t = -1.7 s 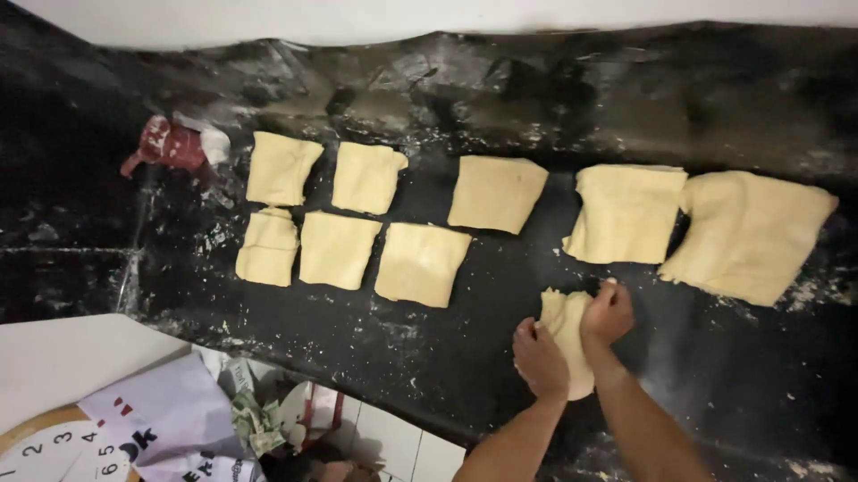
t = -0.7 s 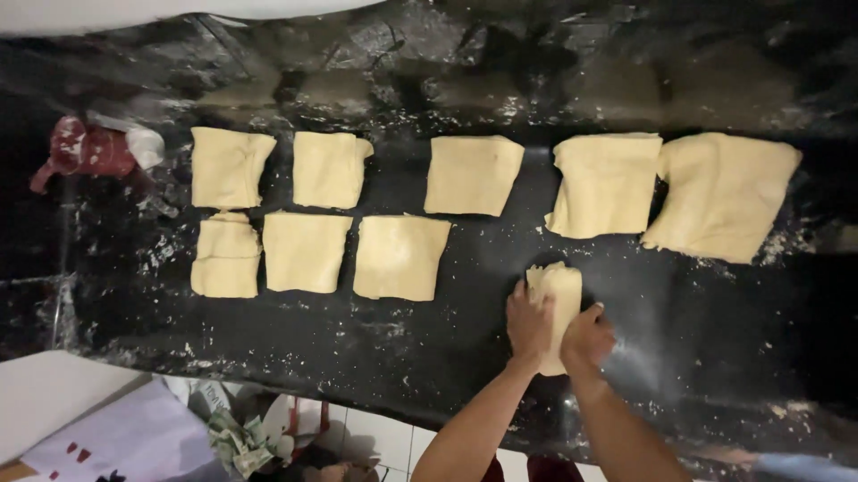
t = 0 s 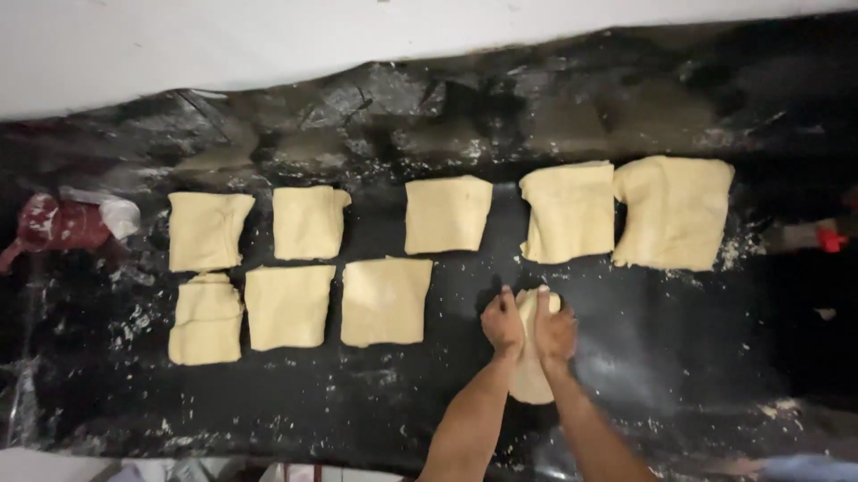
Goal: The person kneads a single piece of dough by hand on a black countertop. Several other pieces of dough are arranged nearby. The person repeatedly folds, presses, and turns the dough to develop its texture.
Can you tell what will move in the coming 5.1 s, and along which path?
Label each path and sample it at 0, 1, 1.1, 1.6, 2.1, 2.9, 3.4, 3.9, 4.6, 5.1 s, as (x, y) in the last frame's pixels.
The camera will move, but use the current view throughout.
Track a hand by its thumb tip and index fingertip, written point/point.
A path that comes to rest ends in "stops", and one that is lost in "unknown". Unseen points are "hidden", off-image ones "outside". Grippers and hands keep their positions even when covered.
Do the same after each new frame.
oblong piece of pale yellow dough: (532, 345) (546, 339) (541, 340) (543, 336) (540, 337) (539, 336) (538, 333) (540, 341) (533, 342) (517, 354)
left hand: (505, 289)/(511, 304) (505, 358)/(527, 355) (500, 355)/(514, 351) (507, 336)/(526, 344) (504, 330)/(515, 336) (499, 281)/(512, 290) (518, 326)/(509, 323) (534, 296)/(510, 284) (532, 278)/(530, 291) (503, 323)/(497, 340)
right hand: (543, 288)/(555, 310) (481, 328)/(512, 335) (475, 320)/(509, 331) (536, 293)/(566, 285) (528, 292)/(543, 294) (536, 276)/(538, 283) (557, 309)/(556, 314) (565, 339)/(561, 344) (567, 330)/(553, 337) (519, 320)/(526, 321)

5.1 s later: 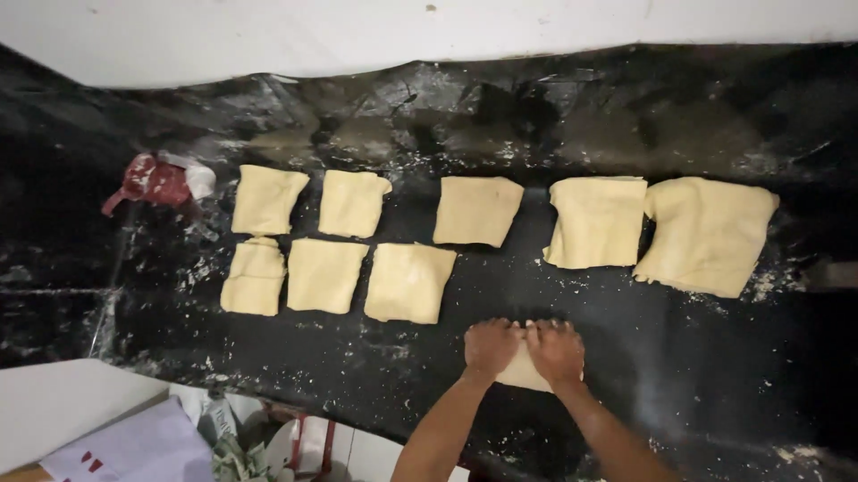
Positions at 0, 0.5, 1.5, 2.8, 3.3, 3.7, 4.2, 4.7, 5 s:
oblong piece of pale yellow dough: (524, 359) (526, 356) (536, 371) (538, 361) (544, 372) (549, 370) (536, 358) (549, 368) (547, 366)
left hand: (514, 326)/(507, 342) (505, 301)/(504, 305) (482, 351)/(484, 347) (539, 302)/(537, 310) (548, 311)/(538, 320) (528, 306)/(529, 315) (531, 299)/(535, 310) (543, 311)/(536, 315) (552, 335)/(521, 313)
right hand: (530, 326)/(539, 329) (528, 312)/(535, 324) (584, 352)/(587, 351) (596, 362)/(588, 368) (571, 314)/(575, 324) (546, 313)/(556, 309) (565, 320)/(576, 338) (571, 321)/(573, 334) (558, 312)/(557, 321)

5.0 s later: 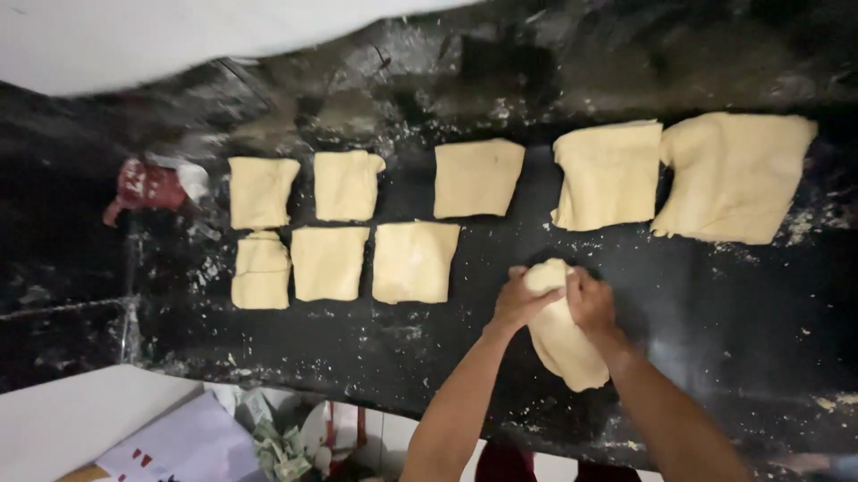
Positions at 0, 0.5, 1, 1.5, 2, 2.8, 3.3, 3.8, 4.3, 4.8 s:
oblong piece of pale yellow dough: (562, 325) (534, 357) (540, 350) (532, 348) (531, 351) (541, 337) (540, 334) (540, 340) (545, 347) (548, 345)
left hand: (564, 294)/(530, 274) (513, 363)/(490, 344) (495, 308)/(502, 326) (485, 301)/(498, 319) (507, 324)/(509, 321) (545, 285)/(543, 292) (542, 273)/(538, 278) (528, 285)/(525, 285) (516, 301)/(507, 286) (509, 302)/(504, 295)
right hand: (569, 270)/(568, 278) (577, 327)/(569, 336) (569, 313)/(574, 325) (566, 338)/(586, 327) (564, 324)/(571, 307) (578, 306)/(576, 297) (597, 325)/(600, 335) (590, 298)/(593, 311) (559, 283)/(562, 286) (581, 311)/(583, 321)

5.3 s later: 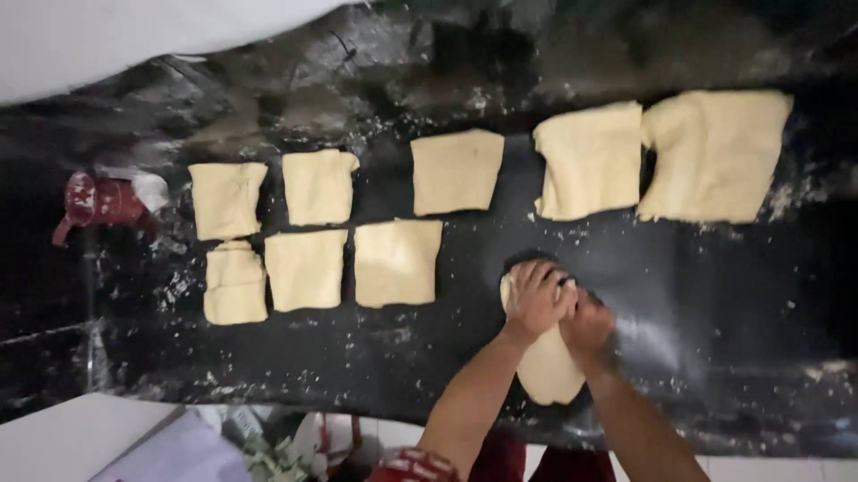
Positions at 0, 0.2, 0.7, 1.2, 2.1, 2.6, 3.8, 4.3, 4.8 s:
oblong piece of pale yellow dough: (546, 339) (541, 334) (535, 330) (526, 346) (531, 336) (543, 357) (542, 346) (541, 348) (531, 337)
left hand: (571, 283)/(565, 277) (577, 279)/(560, 277) (562, 266)/(546, 283) (537, 298)/(525, 306) (530, 303)/(517, 306) (516, 286)/(521, 295) (517, 327)/(503, 313) (519, 326)/(500, 313) (529, 324)/(513, 316)
right hand: (567, 292)/(573, 296) (569, 307)/(571, 306) (569, 328)/(572, 334) (552, 302)/(554, 294) (581, 310)/(591, 308) (556, 281)/(557, 280) (568, 320)/(561, 331) (570, 319)/(569, 323) (545, 303)/(550, 300)

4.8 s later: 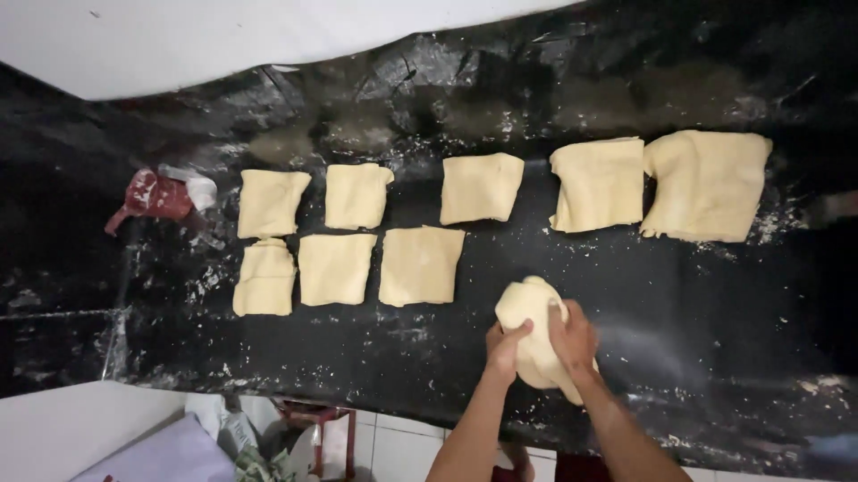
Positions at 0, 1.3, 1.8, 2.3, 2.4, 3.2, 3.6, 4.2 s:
left hand: (538, 320)/(523, 317) (532, 249)/(528, 252) (553, 284)/(541, 282) (552, 277)/(538, 282) (553, 274)/(539, 278) (486, 301)/(489, 321) (490, 296)/(490, 298) (515, 302)/(511, 305)
right hand: (553, 304)/(558, 305) (589, 325)/(590, 328) (577, 306)/(579, 316) (565, 306)/(566, 300) (560, 306)/(562, 303) (526, 309)/(526, 299) (581, 332)/(592, 336) (565, 318)/(580, 318)

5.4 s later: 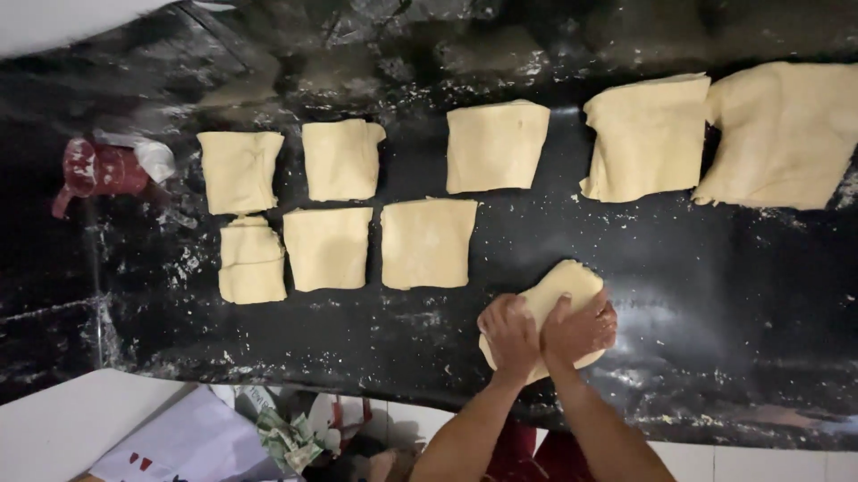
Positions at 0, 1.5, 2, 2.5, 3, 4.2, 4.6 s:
left hand: (528, 310)/(519, 308) (537, 311)/(529, 299) (539, 314)/(527, 300) (543, 312)/(532, 296) (619, 310)/(617, 297) (544, 276)/(538, 271) (549, 268)/(538, 271)
right hand: (565, 296)/(603, 292) (599, 315)/(608, 317) (590, 257)/(596, 265) (602, 290)/(609, 293) (616, 309)/(609, 286) (596, 307)/(612, 302) (603, 309)/(623, 307)

